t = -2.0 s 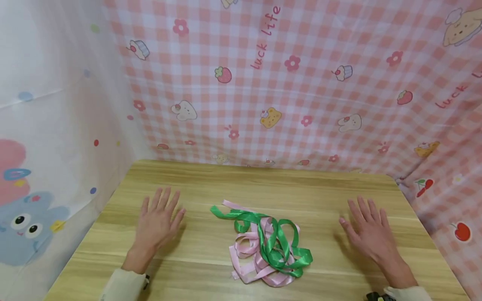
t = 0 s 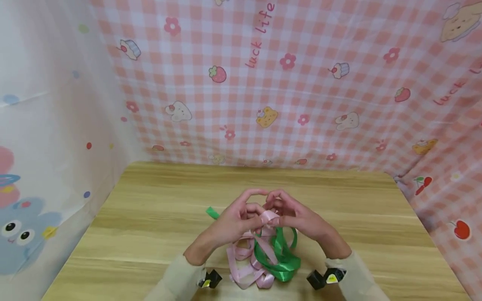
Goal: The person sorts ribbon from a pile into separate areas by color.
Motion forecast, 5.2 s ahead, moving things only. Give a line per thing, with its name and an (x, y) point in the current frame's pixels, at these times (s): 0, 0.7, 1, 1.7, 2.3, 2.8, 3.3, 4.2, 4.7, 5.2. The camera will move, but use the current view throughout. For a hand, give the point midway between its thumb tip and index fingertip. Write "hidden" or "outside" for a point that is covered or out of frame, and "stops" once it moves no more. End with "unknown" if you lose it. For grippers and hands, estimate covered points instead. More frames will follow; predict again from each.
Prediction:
pink satin ribbon: (269, 217) (276, 196) (271, 196) (260, 210) (256, 197) (256, 184) (258, 179) stops
left hand: (264, 203) (245, 185) (222, 185) (181, 197) (161, 181) (167, 178) (174, 173) (176, 173) (185, 173) (237, 196)
right hand: (268, 208) (309, 186) (320, 189) (337, 206) (348, 202) (341, 183) (339, 180) (338, 178) (319, 199) (292, 218)

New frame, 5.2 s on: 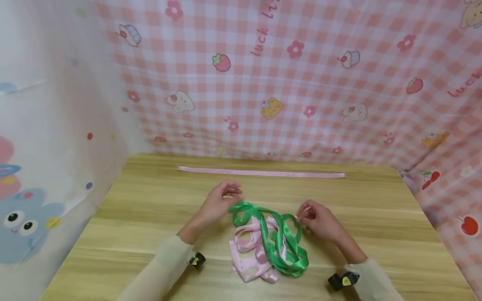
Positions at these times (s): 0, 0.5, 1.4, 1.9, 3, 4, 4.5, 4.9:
pink satin ribbon: hidden (281, 221) (282, 203) (275, 211) (266, 206) (267, 201) stops
left hand: (241, 189) (270, 205) (270, 194) (243, 202) (191, 193) (165, 186) stops
right hand: (296, 212) (281, 213) (296, 199) (310, 203) (339, 206) (365, 203) (366, 202) (359, 198)

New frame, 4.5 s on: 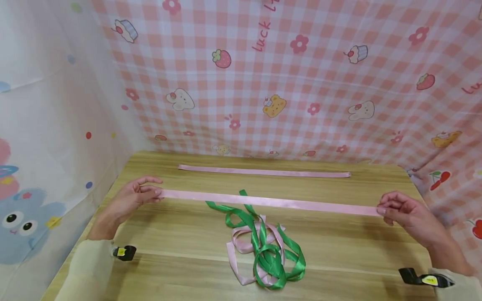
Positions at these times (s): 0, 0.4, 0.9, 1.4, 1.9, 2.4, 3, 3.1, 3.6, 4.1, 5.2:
pink satin ribbon: (269, 201) (267, 199) (265, 182) (264, 176) stops
left hand: (164, 186) (165, 184) (175, 172) (178, 168) (180, 168) (180, 168) (173, 167) (173, 167) (194, 174) (240, 196) (264, 221)
right hand: (372, 204) (365, 199) (353, 182) (349, 176) (347, 176) (347, 176) (350, 178) (349, 180) (312, 195) (275, 219) (268, 223)

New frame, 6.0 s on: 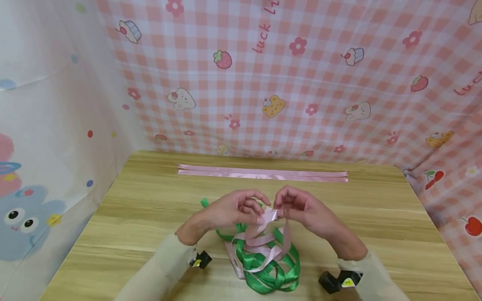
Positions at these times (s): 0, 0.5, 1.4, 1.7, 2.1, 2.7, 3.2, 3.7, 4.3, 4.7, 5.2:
pink satin ribbon: (270, 216) (267, 201) (260, 192) (260, 193) (263, 196) (264, 195) (265, 194) (265, 188) (263, 180) stops
left hand: (263, 210) (248, 190) (191, 181) (177, 182) (171, 184) (164, 184) (167, 182) (172, 178) (174, 172) stops
right hand: (274, 207) (285, 199) (323, 189) (338, 194) (352, 197) (359, 196) (357, 192) (350, 187) (345, 181) stops

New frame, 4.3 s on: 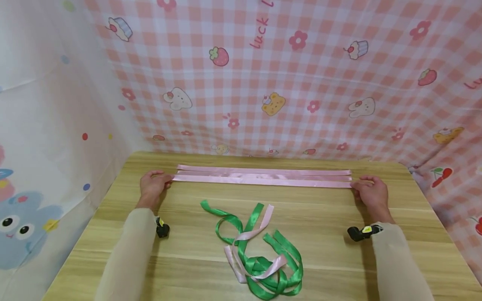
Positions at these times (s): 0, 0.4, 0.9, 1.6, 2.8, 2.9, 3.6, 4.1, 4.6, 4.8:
pink satin ribbon: (267, 273) (267, 273) (267, 273) (267, 273) (261, 273) (261, 270) (260, 229) (252, 221) (249, 211) (250, 206)
left hand: (172, 173) (173, 172) (173, 173) (171, 173) (239, 244) (239, 244) (238, 221) (231, 213) (216, 201) (209, 197)
right hand: (349, 180) (349, 179) (349, 180) (346, 182) (268, 263) (270, 260) (279, 225) (272, 216) (280, 205) (291, 202)

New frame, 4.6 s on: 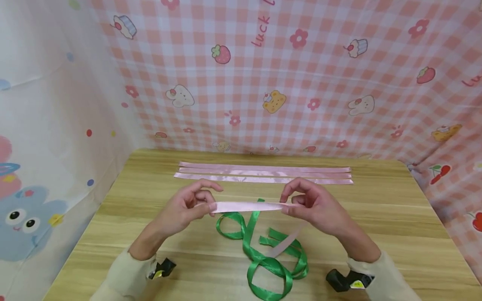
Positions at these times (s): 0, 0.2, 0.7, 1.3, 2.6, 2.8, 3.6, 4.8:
pink satin ribbon: (250, 207) (251, 201) (259, 199) (261, 198) (265, 192) (264, 192) (264, 187) (263, 184)
left hand: (218, 196) (211, 192) (201, 192) (179, 187) (170, 182) (171, 180) (175, 178) (174, 175)
right hand: (281, 200) (291, 197) (317, 189) (342, 193) (354, 189) (352, 188) (349, 183) (351, 182)

